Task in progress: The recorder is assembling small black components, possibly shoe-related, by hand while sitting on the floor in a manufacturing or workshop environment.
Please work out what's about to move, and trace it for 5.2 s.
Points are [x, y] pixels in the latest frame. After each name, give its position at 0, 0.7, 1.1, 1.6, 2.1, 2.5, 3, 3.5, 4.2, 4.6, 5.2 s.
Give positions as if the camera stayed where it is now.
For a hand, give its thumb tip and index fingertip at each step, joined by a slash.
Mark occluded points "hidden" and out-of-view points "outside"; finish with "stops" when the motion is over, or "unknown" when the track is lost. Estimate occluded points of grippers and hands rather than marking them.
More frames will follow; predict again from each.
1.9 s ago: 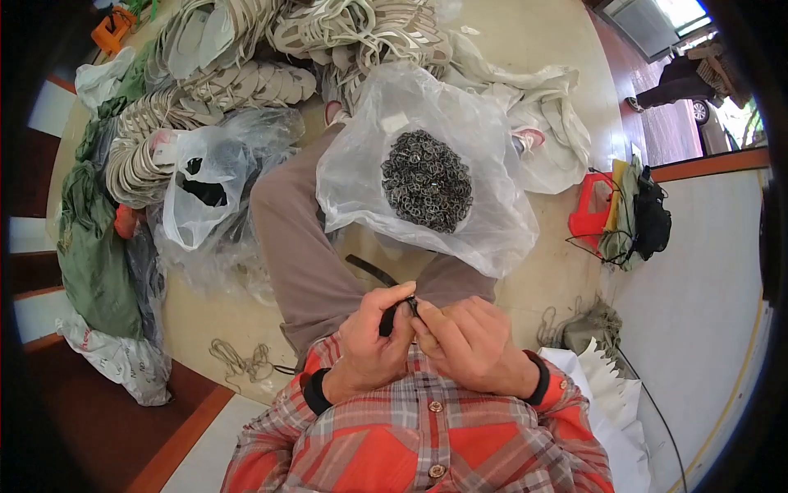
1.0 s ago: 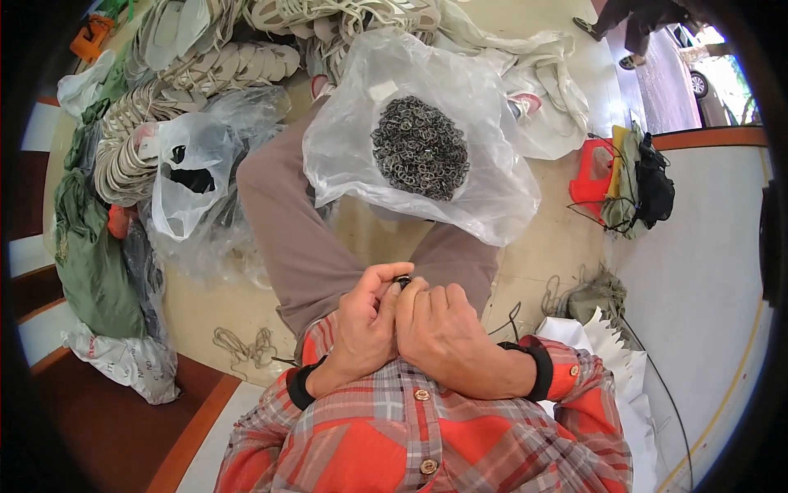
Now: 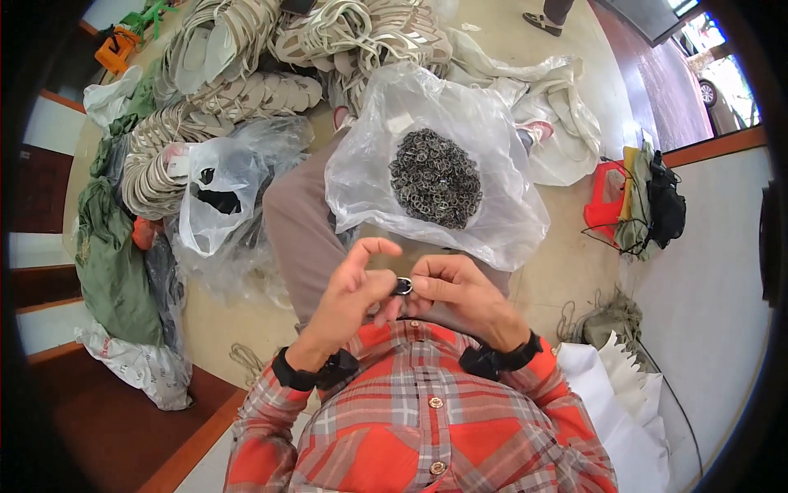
black strap: [400, 287] [388, 275] [394, 281] [397, 292] [392, 261] [334, 272] [259, 244] hidden hidden hidden hidden
small metal buckle: [404, 286] [404, 271] [408, 282] [407, 291] [362, 277] [331, 267] hidden hidden hidden hidden hidden
left hand: [394, 286]/[394, 251] [401, 281]/[408, 266] [406, 287]/[410, 273] [408, 304]/[419, 277] [378, 282]/[375, 254] [324, 261]/[329, 244] [247, 236]/[247, 231] [258, 197]/[257, 192] [245, 155]/[240, 154] [239, 214]/[246, 218] [381, 266]/[390, 274]
right hand: [417, 281]/[416, 294] [414, 273]/[401, 268] [421, 282]/[425, 272] [415, 289]/[416, 275] [389, 248]/[391, 262] [333, 252]/[332, 258] [307, 257]/[297, 244] [333, 260]/[329, 256] [325, 265]/[326, 259] [330, 250]/[331, 231] [406, 276]/[400, 259]

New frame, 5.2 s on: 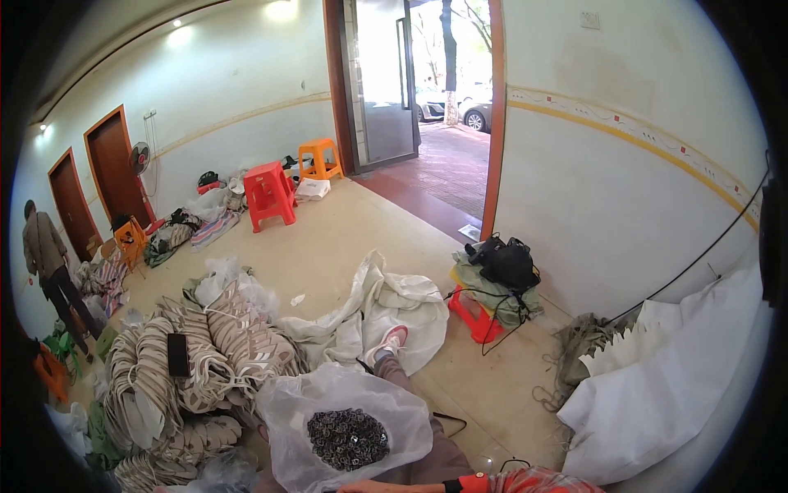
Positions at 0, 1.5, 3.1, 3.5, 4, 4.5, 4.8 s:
black strap: hidden [359, 486] outside outside outside outside outside
left hand: outside [340, 455]/[337, 450] outside/[314, 491] outside/[326, 492] outside outside outside
right hand: outside [369, 488]/[364, 486] outside outside outside outside/[355, 492] outside/[354, 490]

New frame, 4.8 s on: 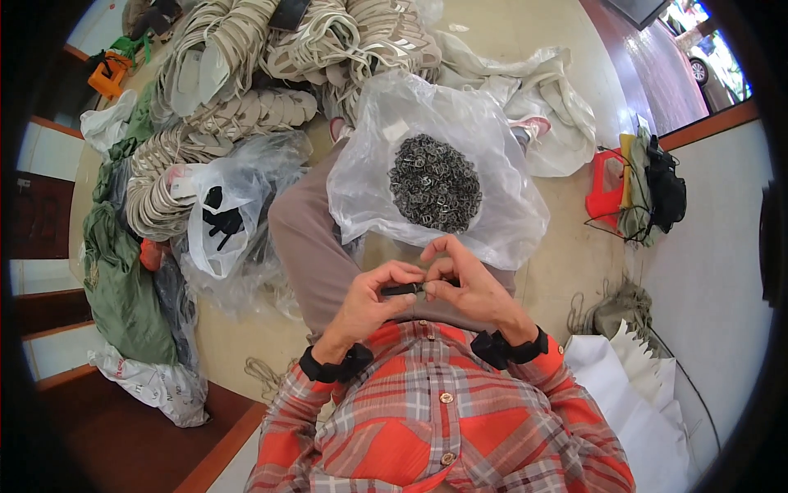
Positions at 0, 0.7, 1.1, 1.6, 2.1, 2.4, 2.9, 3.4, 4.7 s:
black strap: [411, 288] [397, 277] [402, 271] [405, 275] [414, 286] [405, 285] [408, 282] [408, 275] [413, 271]
left hand: [414, 299]/[418, 282] [414, 272]/[403, 256] [417, 266]/[407, 259] [410, 263]/[417, 256] [410, 260]/[419, 263] [404, 257]/[413, 267] [408, 261]/[412, 263] [407, 254]/[415, 257] [408, 250]/[418, 255]
right hand: [432, 288]/[428, 261] [408, 273]/[411, 258] [417, 261]/[415, 255] [419, 256]/[419, 251] [418, 261]/[420, 259] [413, 257]/[417, 256] [414, 254]/[417, 253] [412, 254]/[418, 251] [419, 262]/[418, 246]

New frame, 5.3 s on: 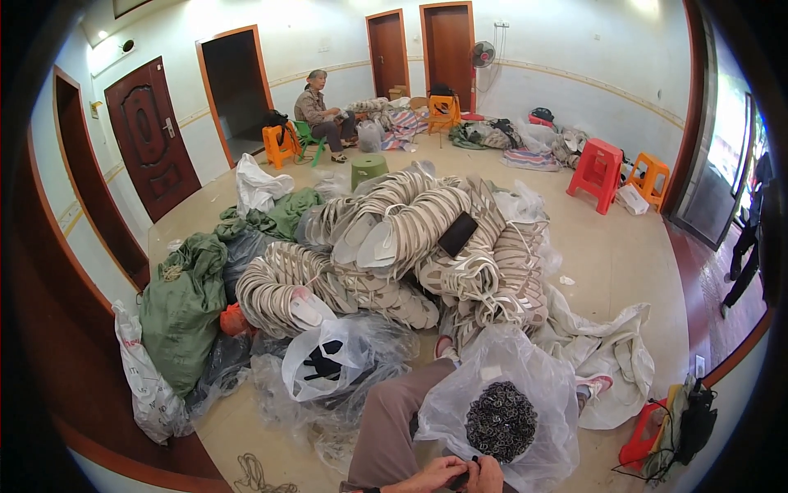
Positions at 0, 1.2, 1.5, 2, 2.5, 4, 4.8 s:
left hand: [466, 463]/[469, 471] [458, 465]/[462, 473] [445, 408]/[446, 400] [369, 205]/[358, 185] [377, 197]/[364, 174] [416, 230]/[411, 202] [420, 242]/[417, 231]
right hand: [470, 469]/[472, 462] [461, 464]/[464, 466] [485, 461]/[488, 461] [465, 474]/[467, 467] stops

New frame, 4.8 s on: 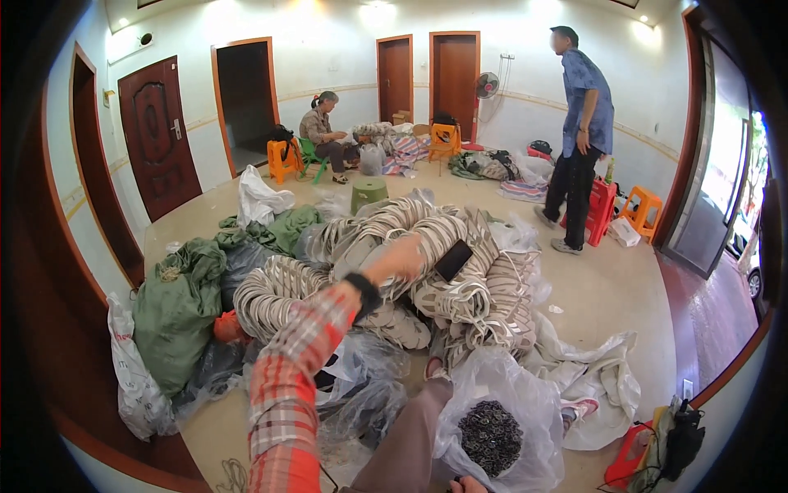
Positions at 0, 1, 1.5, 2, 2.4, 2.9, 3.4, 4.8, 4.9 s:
clear plastic bag of black straps: hidden hidden hidden hidden [367, 420] [377, 429] [381, 431] [372, 432] [372, 432]
white plastic bag of black straps: [332, 370] [332, 370] [332, 370] [332, 370] [332, 370] [332, 370] [332, 370] [312, 362] [311, 361]
left hand: [419, 266]/[416, 256] [400, 433]/[401, 408] unknown
right hand: [454, 490]/[455, 482] [450, 482]/[453, 482] [447, 482]/[451, 483] [446, 486]/[451, 484] [462, 481]/[468, 485] [451, 486]/[460, 489] [444, 482]/[452, 484] [442, 475]/[442, 471] [441, 476]/[441, 471]

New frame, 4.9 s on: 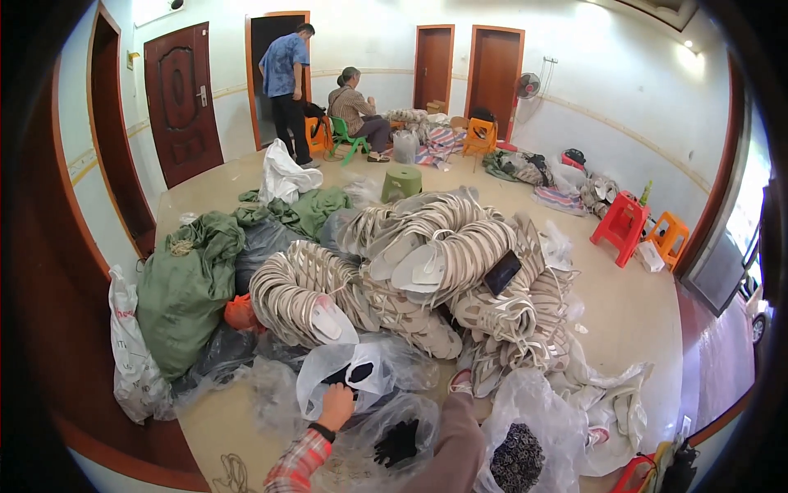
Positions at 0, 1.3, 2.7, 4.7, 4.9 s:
black strap: hidden hidden hidden outside [510, 445]
white plastic bag of black straps: [342, 377] [366, 402] stops
left hand: [351, 399]/[346, 397] [452, 229]/[443, 190] [472, 463]/[484, 429] [366, 433]/[363, 428] [360, 401]/[359, 399]
right hand: outside outside outside outside [527, 445]/[523, 445]

